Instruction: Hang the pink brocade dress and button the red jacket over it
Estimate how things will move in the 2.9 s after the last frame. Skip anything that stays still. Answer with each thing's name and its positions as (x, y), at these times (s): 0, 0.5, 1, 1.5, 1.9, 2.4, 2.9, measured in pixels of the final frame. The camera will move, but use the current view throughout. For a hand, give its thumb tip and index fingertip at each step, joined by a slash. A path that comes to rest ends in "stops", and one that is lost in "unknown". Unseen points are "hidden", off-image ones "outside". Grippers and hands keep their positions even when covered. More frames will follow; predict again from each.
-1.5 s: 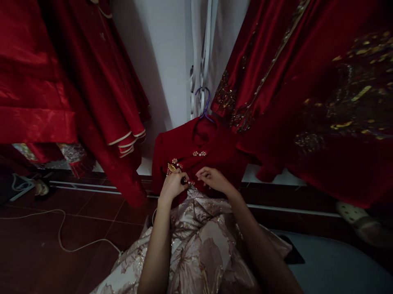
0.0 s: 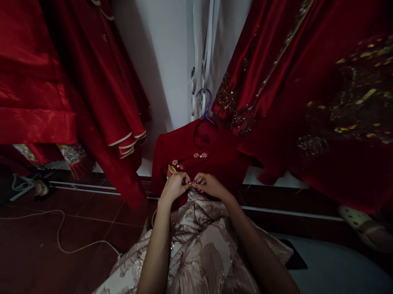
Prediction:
left hand: (188, 186)/(190, 183) (187, 185)/(190, 184) (189, 186)/(191, 184) (178, 167)/(179, 168) (179, 167)/(180, 167) (181, 167)/(180, 172) (202, 159)/(200, 154)
right hand: (194, 186)/(194, 184) (193, 186)/(194, 184) (193, 187)/(195, 186) (201, 195)/(200, 193) (199, 197)/(199, 195) (201, 197)/(200, 195) (207, 193)/(206, 192)

